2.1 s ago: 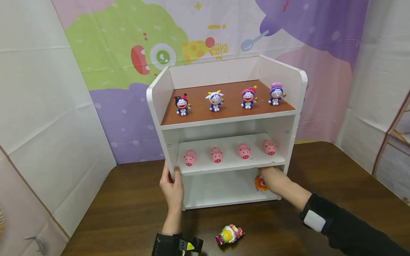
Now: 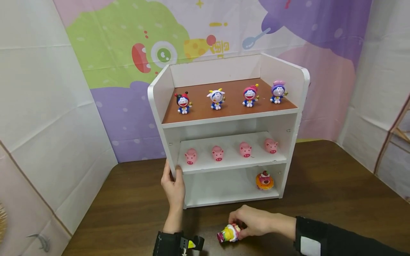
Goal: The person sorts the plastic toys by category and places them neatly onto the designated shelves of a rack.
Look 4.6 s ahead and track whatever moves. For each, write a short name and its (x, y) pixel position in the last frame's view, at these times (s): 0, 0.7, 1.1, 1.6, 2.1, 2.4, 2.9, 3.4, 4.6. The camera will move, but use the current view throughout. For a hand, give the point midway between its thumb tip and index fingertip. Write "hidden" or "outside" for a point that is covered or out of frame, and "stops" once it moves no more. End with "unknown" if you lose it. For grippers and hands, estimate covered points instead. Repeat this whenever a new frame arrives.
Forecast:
pink bear toy in yellow sundae cup: (230, 233) (241, 229) (236, 236) (239, 234) (243, 232) (243, 229) (245, 230) (246, 216) (245, 183)
right hand: (231, 227) (243, 219) (236, 223) (233, 228) (237, 223) (238, 219) (240, 219) (240, 204) (239, 172)

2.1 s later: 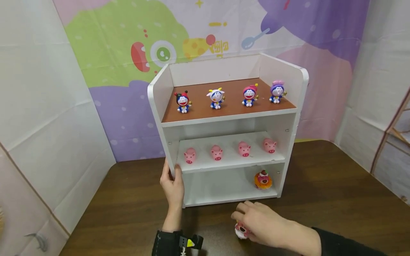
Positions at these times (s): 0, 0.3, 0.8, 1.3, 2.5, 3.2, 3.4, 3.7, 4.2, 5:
pink bear toy in yellow sundae cup: (242, 231) (242, 228) (244, 229) (245, 215) (243, 182) stops
right hand: (236, 222) (237, 218) (239, 218) (239, 203) (238, 172) (235, 167) (236, 167) (236, 169) (240, 177) (271, 242)

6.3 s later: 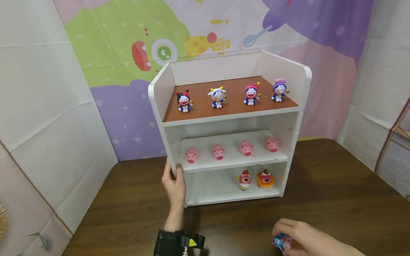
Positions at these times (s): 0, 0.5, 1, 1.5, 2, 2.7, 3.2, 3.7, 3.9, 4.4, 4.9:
blue Stitch ice cream cone toy: (283, 242) (264, 226) (258, 226) (256, 227) (261, 231) (261, 232) (247, 217) stops
right hand: (272, 239) (252, 219) (246, 221) (245, 222) (251, 218) (252, 219) (243, 207) (245, 210) (246, 210) (241, 211) (239, 211)

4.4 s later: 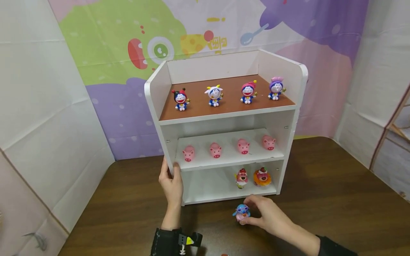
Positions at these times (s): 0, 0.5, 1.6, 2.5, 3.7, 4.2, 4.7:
blue Stitch ice cream cone toy: (242, 213) (242, 213) (220, 185) (218, 182) stops
right hand: (238, 209) (236, 210) (217, 182) (214, 179) (213, 238) outside unknown

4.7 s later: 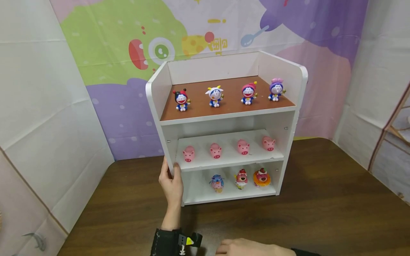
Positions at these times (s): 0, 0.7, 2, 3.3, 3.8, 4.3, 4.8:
red and white dessert toy: hidden (222, 230) (225, 230) (200, 194) (192, 187) stops

